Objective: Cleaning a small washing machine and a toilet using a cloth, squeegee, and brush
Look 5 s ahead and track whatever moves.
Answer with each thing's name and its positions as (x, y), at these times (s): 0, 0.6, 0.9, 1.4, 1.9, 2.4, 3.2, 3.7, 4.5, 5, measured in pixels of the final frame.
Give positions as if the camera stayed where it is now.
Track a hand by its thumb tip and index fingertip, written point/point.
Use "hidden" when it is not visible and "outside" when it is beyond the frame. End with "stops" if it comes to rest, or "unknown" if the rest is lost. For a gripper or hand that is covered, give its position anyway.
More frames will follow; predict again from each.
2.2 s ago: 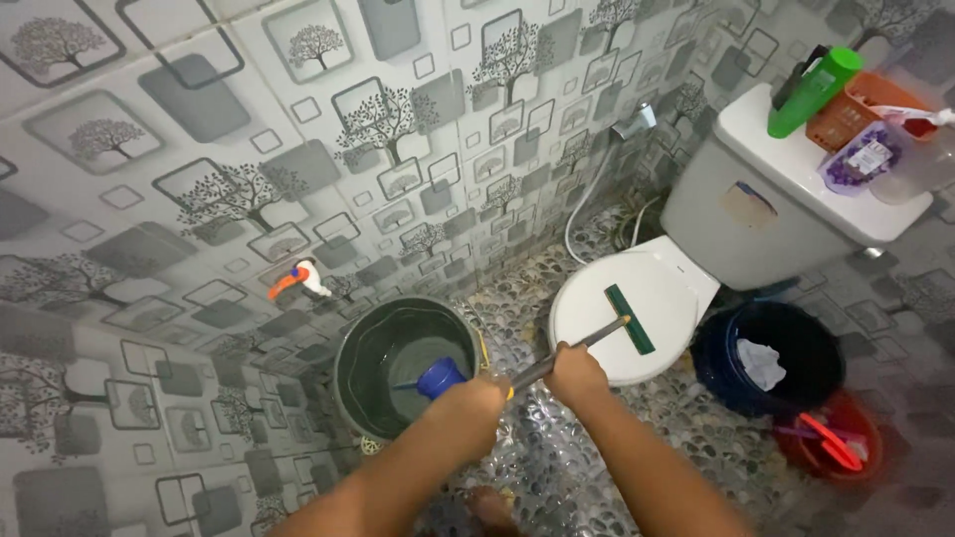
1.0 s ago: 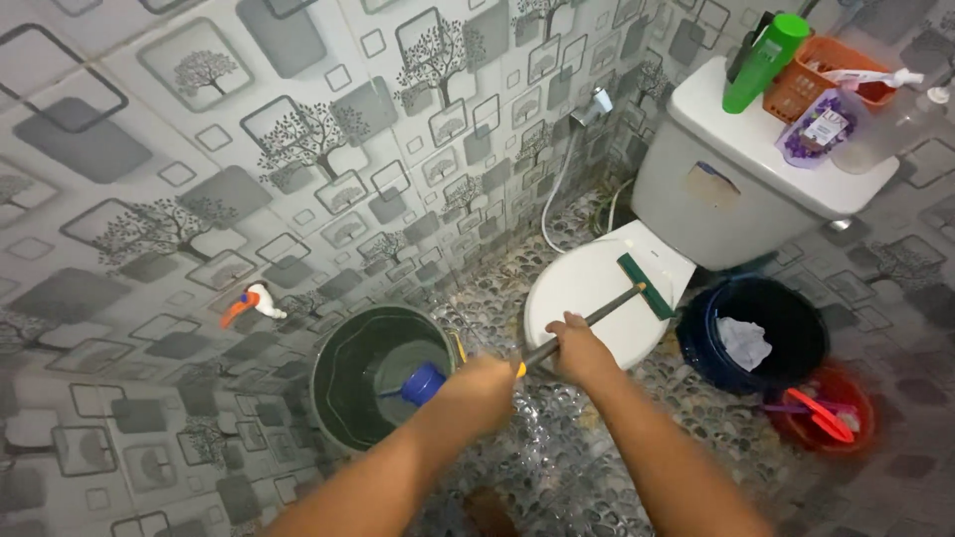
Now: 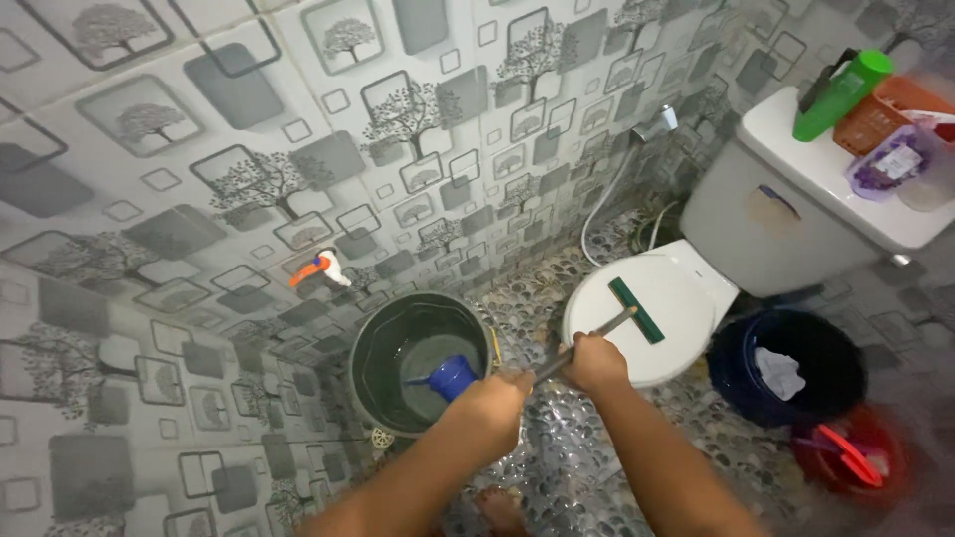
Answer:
green squeegee with long yellow-tipped handle: (591, 337) (633, 326) (631, 325) (593, 346) (545, 375) (557, 373) (632, 332) (609, 341) (575, 378) (614, 358)
left hand: (507, 413)/(531, 383) (548, 410)/(570, 369) (537, 412)/(554, 394) (481, 437)/(512, 415) (421, 470)/(455, 444) (436, 472)/(475, 439) (535, 409)/(556, 391) (504, 420)/(529, 406) (468, 468)/(486, 453) (523, 440)/(541, 428)
right hand: (563, 349)/(579, 353) (602, 336)/(615, 337) (595, 345)/(606, 342) (570, 371)/(569, 357) (520, 396)/(527, 383) (545, 397)/(538, 395) (603, 363)/(604, 350) (584, 370)/(578, 357) (551, 393)/(552, 385) (575, 390)/(588, 368)

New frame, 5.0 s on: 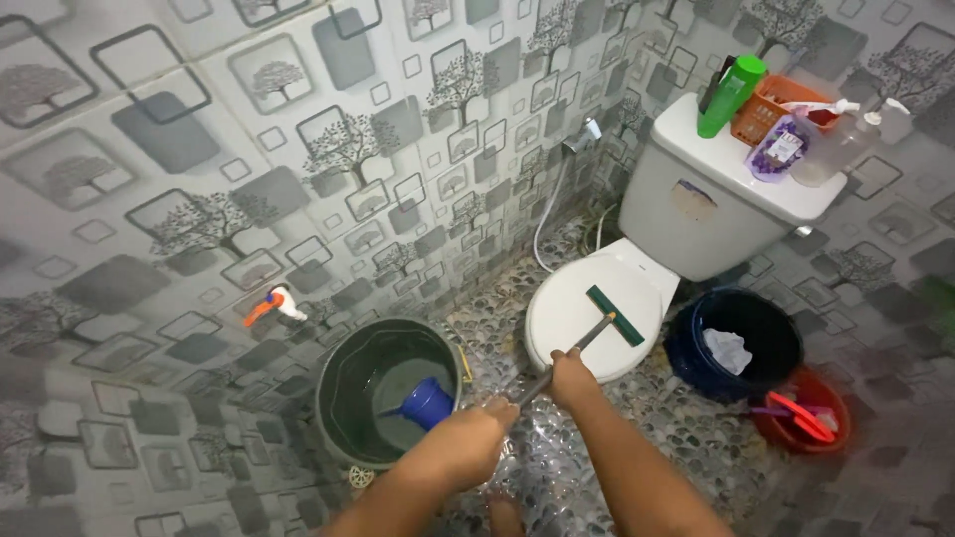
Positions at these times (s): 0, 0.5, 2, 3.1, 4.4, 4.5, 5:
green squeegee with long yellow-tipped handle: (571, 352) (592, 326) (541, 380) (587, 327) (529, 384) (524, 385) (547, 362)
left hand: (493, 440)/(509, 427) (512, 411)/(530, 400) (448, 483)/(462, 467) (508, 424)/(524, 409) (421, 499)/(438, 491) (418, 497)/(432, 495) (457, 464)/(472, 458)
right hand: (542, 390)/(552, 367) (564, 349)/(569, 347) (526, 399)/(527, 387) (569, 358)/(567, 348) (516, 408)/(516, 401) (512, 405)/(514, 396) (532, 390)/(534, 377)

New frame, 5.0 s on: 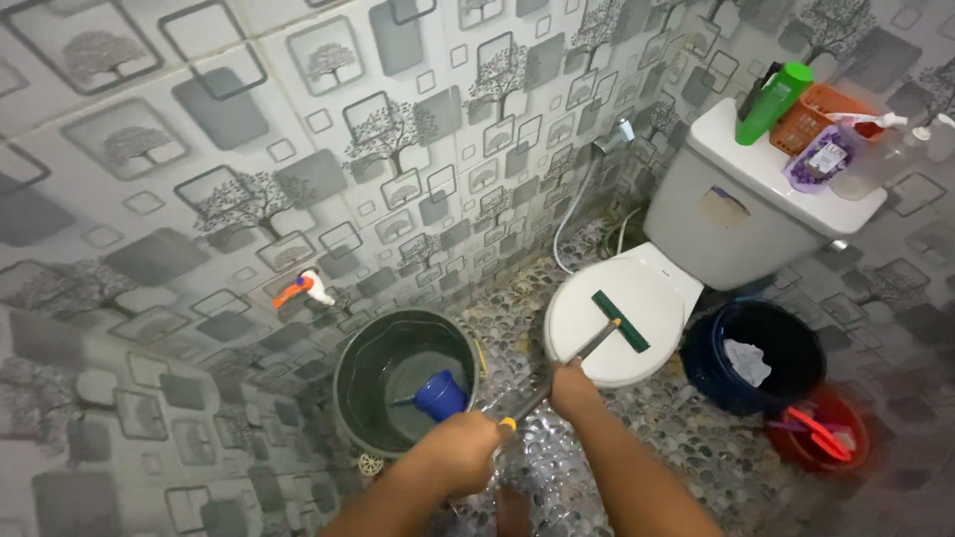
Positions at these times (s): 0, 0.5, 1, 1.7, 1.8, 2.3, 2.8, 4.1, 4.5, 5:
green squeegee with long yellow-tipped handle: (575, 361) (614, 327) (600, 338) (564, 371) (563, 375) (581, 359) (621, 326) (589, 360) (582, 366) (600, 341)
left hand: (485, 456)/(499, 451) (531, 411)/(553, 397) (518, 417)/(529, 409) (461, 461)/(476, 447) (458, 468)/(480, 450) (484, 441)/(507, 434) (544, 402)/(565, 386) (522, 429)/(517, 430) (523, 447)/(524, 418) (539, 416)/(554, 399)
right hand: (554, 389)/(556, 376) (598, 366)/(592, 348) (564, 377)/(575, 358) (539, 394)/(540, 388) (538, 396)/(535, 395) (562, 380)/(563, 371) (599, 344)/(596, 334) (561, 383)/(563, 360) (546, 390)/(554, 390) (573, 386)/(576, 367)

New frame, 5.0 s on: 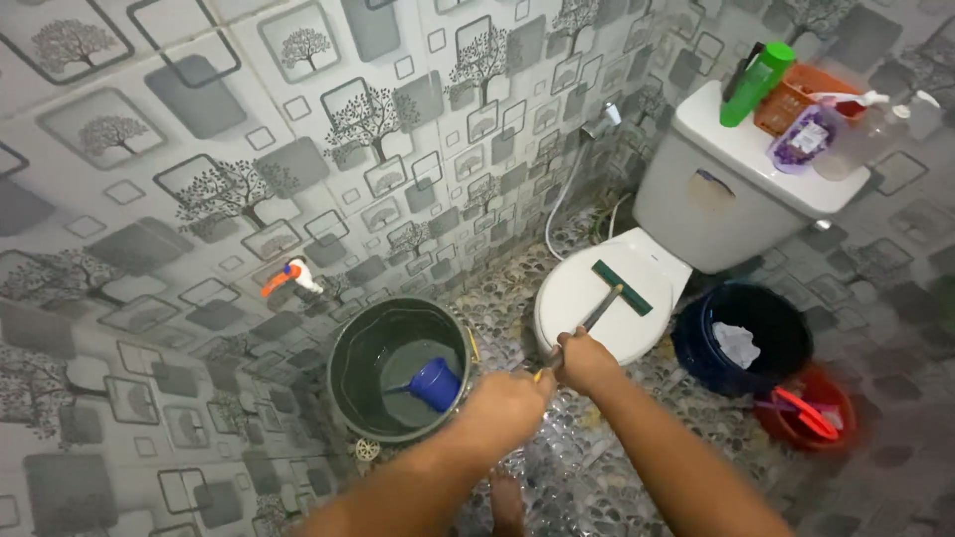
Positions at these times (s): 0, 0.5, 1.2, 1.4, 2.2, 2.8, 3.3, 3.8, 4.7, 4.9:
green squeegee with long yellow-tipped handle: (585, 327) (597, 309) (539, 270) (542, 259) (614, 132) (656, 104) (653, 108) (627, 95) (609, 102) (609, 102)
left hand: (522, 401)/(537, 384) (528, 378)/(543, 364) (510, 314)/(496, 304) (513, 289)/(501, 278) (590, 169)/(607, 144) (642, 119)/(669, 76) (578, 176)/(584, 148) (573, 180)/(583, 170) (568, 171)/(569, 158) (568, 175)/(571, 169)
right hand: (559, 372)/(563, 353) (559, 344)/(566, 336) (517, 299)/(513, 294) (517, 272)/(519, 271) (577, 177)/(573, 178) (600, 178)/(608, 188) (631, 129)/(635, 149) (614, 114)/(617, 129) (598, 182)/(599, 186) (613, 157)/(612, 164)

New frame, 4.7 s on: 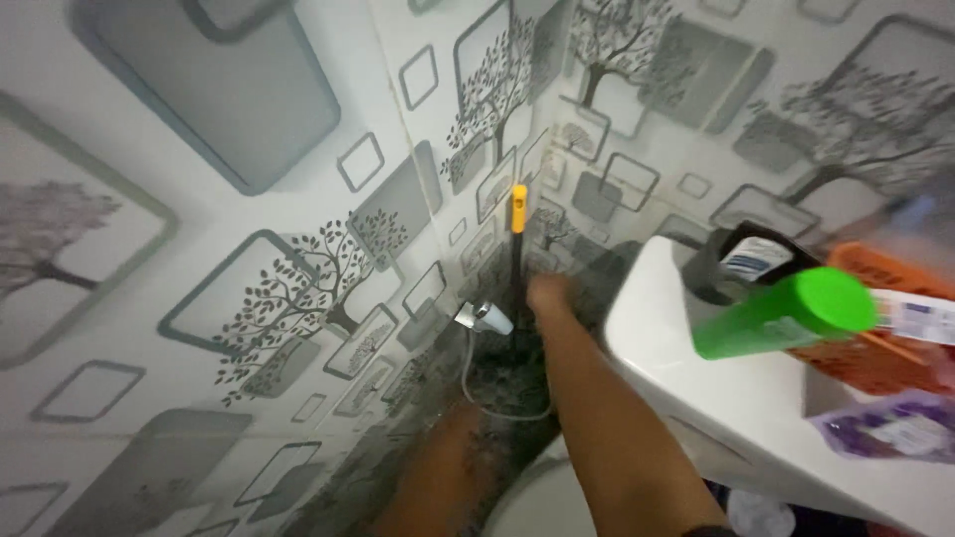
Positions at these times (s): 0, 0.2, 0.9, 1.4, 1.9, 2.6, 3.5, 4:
clear pump bottle: outside outside outside outside outside outside (933, 339) outside
purple air freshener pouch: (892, 431) (892, 431) (892, 431) (892, 431) (892, 431) (773, 308) (845, 347) (907, 362)
left hand: (487, 456)/(484, 405) (489, 479)/(492, 445) (567, 490)/(557, 408) (721, 525)/(722, 442) (837, 379)/(847, 339) (775, 323)/(780, 330) (817, 359)/(807, 333) (851, 378)/(850, 333)
right hand: (535, 291)/(537, 293) (548, 288)/(548, 285) (712, 395)/(723, 346) (904, 480)/(926, 421) (932, 371)/outside (901, 317)/(921, 275) (885, 345)/(922, 305) outside

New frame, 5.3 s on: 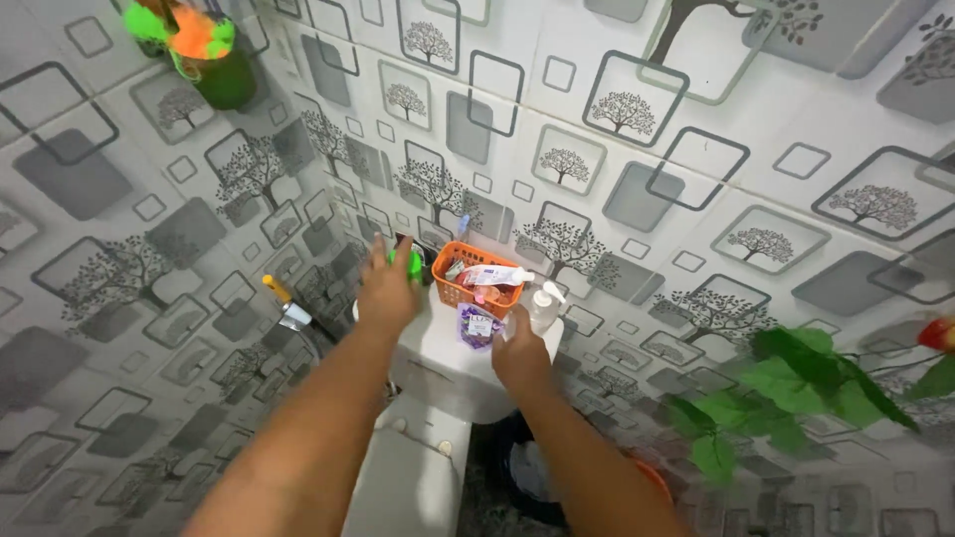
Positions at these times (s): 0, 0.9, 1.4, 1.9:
left hand: (413, 286)/(408, 240) (423, 284)/(408, 244) (433, 305)/(425, 259) (420, 307)/(404, 263)
right hand: (498, 338)/(513, 313) (510, 327)/(511, 325) (512, 330)/(520, 324) (497, 310)/(503, 310)

